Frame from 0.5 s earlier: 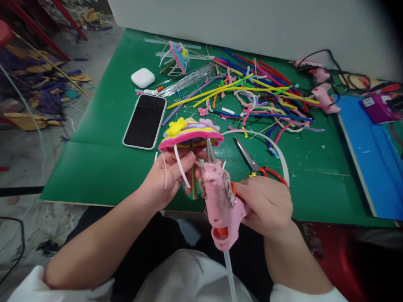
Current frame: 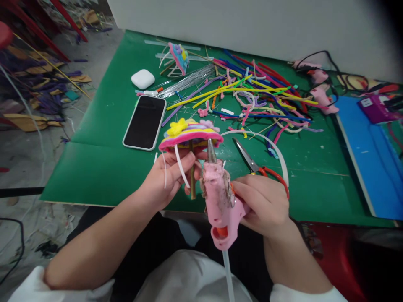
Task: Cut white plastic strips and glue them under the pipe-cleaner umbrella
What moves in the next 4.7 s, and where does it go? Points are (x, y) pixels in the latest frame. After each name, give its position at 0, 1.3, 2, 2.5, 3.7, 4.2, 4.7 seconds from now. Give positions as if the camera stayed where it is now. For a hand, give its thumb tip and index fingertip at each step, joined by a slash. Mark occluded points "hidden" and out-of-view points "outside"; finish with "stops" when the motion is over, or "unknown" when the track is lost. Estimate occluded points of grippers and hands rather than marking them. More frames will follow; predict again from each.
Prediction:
multicolored pipe-cleaner umbrella with pink rim: (191, 137) (189, 134) (189, 135) (190, 135) (191, 138) (206, 150) (209, 157)
pink hot glue gun: (220, 200) (263, 172) (267, 162) stops
short white plastic strip: hidden (221, 185) (221, 185) (218, 177) (228, 184) (252, 185) (256, 186)
left hand: (196, 152)/(205, 160) (195, 150)/(204, 155) (196, 150)/(205, 156) (196, 150)/(206, 155) (197, 154)/(206, 158) (215, 168)/(218, 169) (216, 174)/(216, 181)
right hand: (220, 206)/(225, 191) (274, 182)/(270, 176) (245, 180)/(247, 171) (221, 176)/(222, 182) (228, 173)/(221, 165) (227, 175)/(226, 177) (229, 176)/(229, 179)

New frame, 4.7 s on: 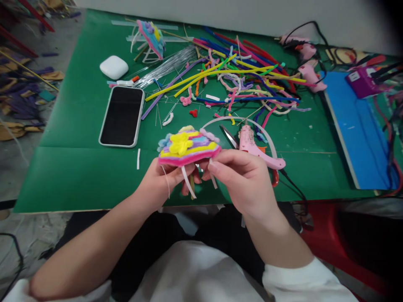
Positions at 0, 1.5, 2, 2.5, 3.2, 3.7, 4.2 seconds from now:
left hand: (197, 165)/(199, 172) (195, 165)/(192, 177) unknown

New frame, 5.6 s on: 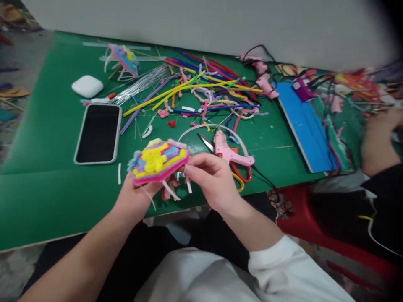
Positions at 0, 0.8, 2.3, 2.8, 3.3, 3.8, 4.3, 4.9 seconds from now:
multicolored pipe-cleaner umbrella with pink rim: hidden (165, 160) (160, 161) (164, 164) (163, 164) (162, 162) (151, 156) (161, 156)
short white plastic strip: (188, 183) (186, 183) (189, 179) (192, 181) (192, 181) (190, 180) (178, 175) (181, 182)
right hand: (183, 170)/(184, 170) (182, 172)/(184, 172) (186, 173)/(186, 167) (186, 172)/(187, 172) (187, 173)/(187, 171) (187, 175)/(183, 174) (174, 198)/(170, 200) (168, 193)/(169, 198)

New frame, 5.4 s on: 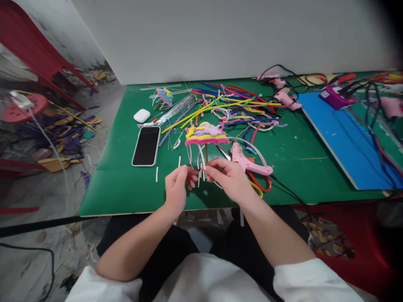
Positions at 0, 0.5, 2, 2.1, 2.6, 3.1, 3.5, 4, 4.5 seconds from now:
multicolored pipe-cleaner umbrella with pink rim: (206, 136) (199, 141) (186, 164) (186, 163) (187, 163) (198, 131) (216, 113) (212, 105) (213, 105)
pink hot glue gun: (242, 160) (242, 160) (240, 160) (241, 160) (251, 163) (267, 145) (281, 145) (312, 143) (312, 156)
left hand: (187, 167)/(197, 173) (162, 141)/(172, 134) (166, 156)/(193, 153) (166, 154)/(193, 152) (171, 156)/(192, 152) (178, 120)/(205, 121) (203, 103)/(223, 108) (202, 92)/(216, 99) (202, 95)/(217, 102)
right hand: (203, 169)/(204, 171) (202, 174)/(205, 179) (251, 171)/(248, 156) (249, 171)/(245, 160) (256, 173)/(254, 163) (261, 153)/(254, 147) (280, 152)/(265, 143) (304, 148)/(297, 153) (304, 162)/(303, 163)

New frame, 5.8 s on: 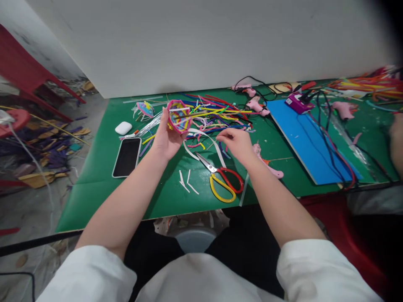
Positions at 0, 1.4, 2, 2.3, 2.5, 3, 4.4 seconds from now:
multicolored pipe-cleaner umbrella with pink rim: (179, 117) (167, 112) (139, 119) (123, 120) (146, 121) (174, 132) (176, 134)
long curved white plastic strip: (213, 141) (201, 128) (196, 146) (197, 149) (197, 150) (202, 150) (203, 147)
left hand: (162, 107)/(181, 108) (146, 101)/(171, 105) (119, 111)/(143, 115) (100, 113)/(125, 116) (122, 114)/(144, 116) (162, 124)/(177, 127) (164, 126)/(176, 128)
right hand: (219, 137)/(218, 139) (204, 136)/(203, 136) (206, 148)/(207, 152) (208, 150)/(209, 154) (208, 150)/(210, 153) (208, 149)/(206, 150) (206, 148)/(204, 145)

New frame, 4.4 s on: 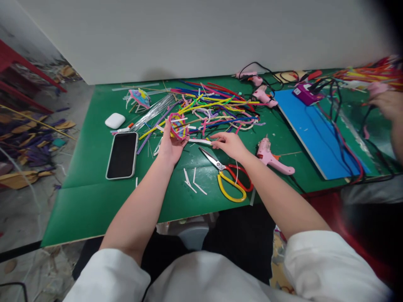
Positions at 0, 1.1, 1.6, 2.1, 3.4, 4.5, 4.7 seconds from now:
multicolored pipe-cleaner umbrella with pink rim: (179, 128) (186, 125) stops
long curved white plastic strip: (207, 142) (207, 143) (207, 144) (210, 139) (209, 147) (212, 147) (220, 156)
left hand: (165, 118)/(179, 121) (176, 118)/(187, 118) (177, 118)/(187, 118) (177, 118)/(186, 118) (178, 119)/(185, 118) stops
right hand: (211, 143)/(209, 140) (211, 143)/(208, 141) (209, 145)/(208, 145) (213, 136)/(213, 139) (210, 147)/(209, 148) (219, 137)/(219, 140) (255, 123)/(251, 133)

